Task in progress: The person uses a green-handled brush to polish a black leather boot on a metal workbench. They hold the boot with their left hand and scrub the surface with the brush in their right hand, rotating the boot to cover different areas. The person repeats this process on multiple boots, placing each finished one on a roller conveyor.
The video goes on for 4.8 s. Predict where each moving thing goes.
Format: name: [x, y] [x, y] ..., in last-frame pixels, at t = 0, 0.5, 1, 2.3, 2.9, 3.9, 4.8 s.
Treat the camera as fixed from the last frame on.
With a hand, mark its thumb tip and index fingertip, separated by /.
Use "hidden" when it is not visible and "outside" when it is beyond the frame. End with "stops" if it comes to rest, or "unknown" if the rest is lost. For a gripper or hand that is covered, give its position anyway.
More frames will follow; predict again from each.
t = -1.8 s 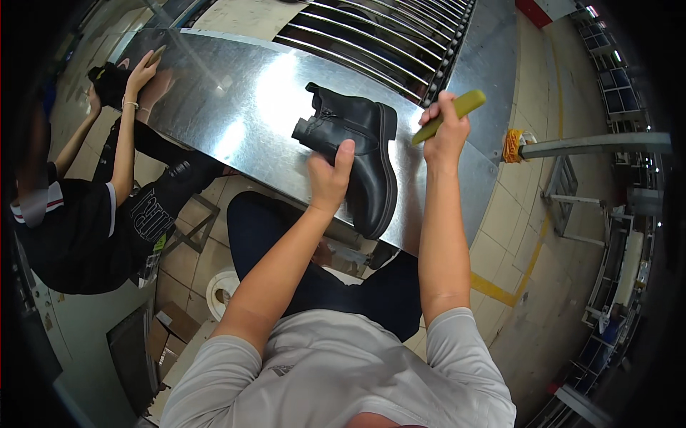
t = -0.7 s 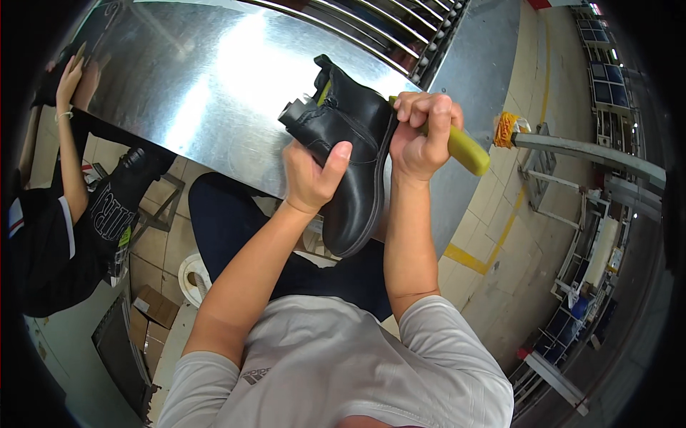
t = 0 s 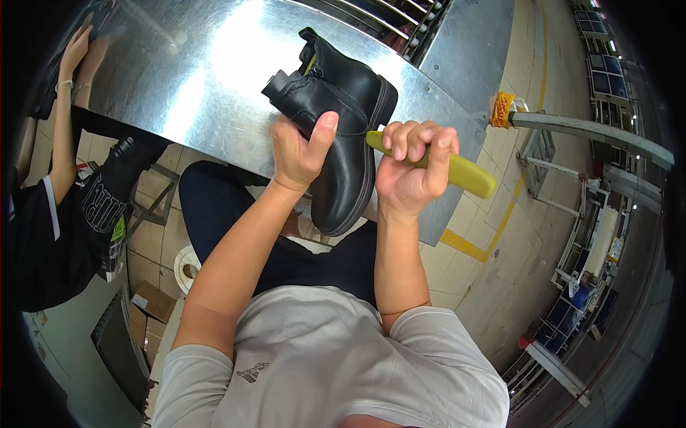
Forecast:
black leather ankle boot: [339, 120] [340, 125] [343, 117] [256, 197] [261, 205] [248, 170] [298, 184]
green-handled brush: [431, 162] [433, 162] [353, 298] [377, 154] [369, 140] [378, 118] [436, 182]
left hand: [331, 117]/[330, 117] [334, 109]/[331, 112] [346, 95]/[343, 90] [261, 233]/[247, 182] [256, 234]/[255, 197] [248, 193]/[230, 156] [296, 224]/[309, 189]
right hand: [454, 134]/[426, 141] [450, 122]/[424, 136] [316, 289]/[317, 267] [401, 121]/[371, 133] [385, 104]/[357, 120] [395, 85]/[363, 97] [449, 164]/[418, 168]

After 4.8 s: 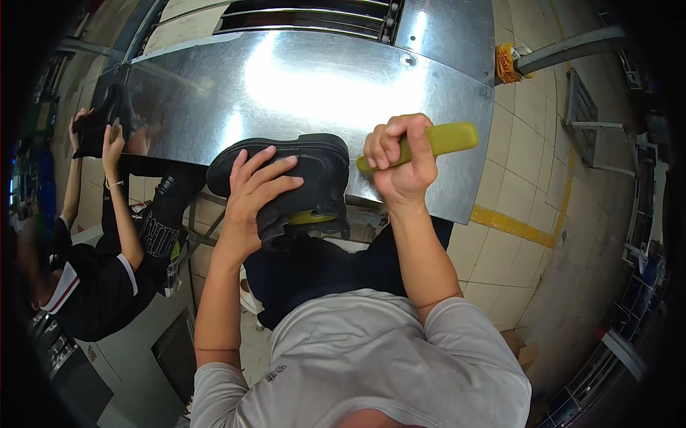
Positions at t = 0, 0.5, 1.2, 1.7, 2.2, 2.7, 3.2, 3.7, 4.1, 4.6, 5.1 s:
black leather ankle boot: [292, 180] [284, 193] [288, 183] [271, 179] [277, 163] [276, 164] [278, 163] [278, 166] [283, 166] [276, 174] [264, 226]
green-handled brush: [418, 146] [327, 113] [198, 116] [341, 97] [355, 120] [359, 106] [357, 107] [360, 73] [334, 44] [324, 144] [307, 195]
left hand: [298, 217]/[300, 182] [305, 227]/[308, 199] [309, 219]/[321, 201] [294, 208]/[290, 166] [292, 110]/[304, 73] [296, 107]/[309, 85] [297, 107]/[313, 88] [298, 106]/[314, 86] [297, 106]/[306, 77] [286, 123]/[280, 87] [253, 208]/[255, 188]
right hand: [424, 122]/[395, 136] [285, 117]/[293, 131] [177, 127]/[199, 132] [314, 68]/[320, 84] [338, 94]/[340, 84] [343, 84]/[355, 83] [343, 86]/[357, 85] [346, 50]/[360, 52] [319, 30]/[329, 30] [304, 140]/[320, 120] [271, 202]/[293, 177]

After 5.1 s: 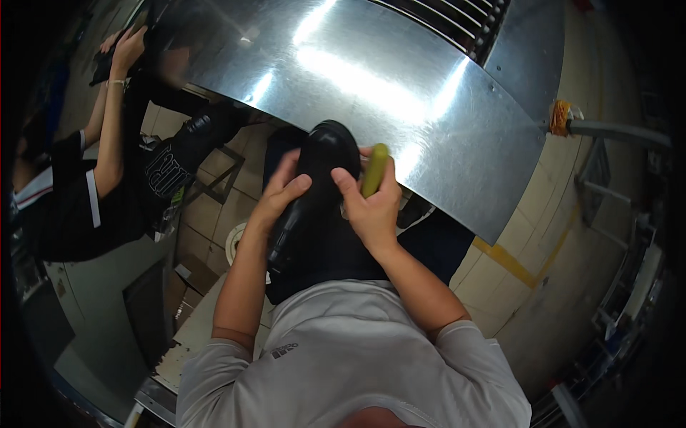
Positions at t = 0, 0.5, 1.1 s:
black leather ankle boot: [313, 193] [295, 180] [297, 192]
green-handled brush: [373, 174] [412, 143] [356, 92]
left hand: [309, 170]/[308, 150] [315, 153]/[314, 150] [338, 165]/[319, 148]
right hand: [334, 170]/[361, 152] [393, 120]/[391, 112] [322, 91]/[331, 87]

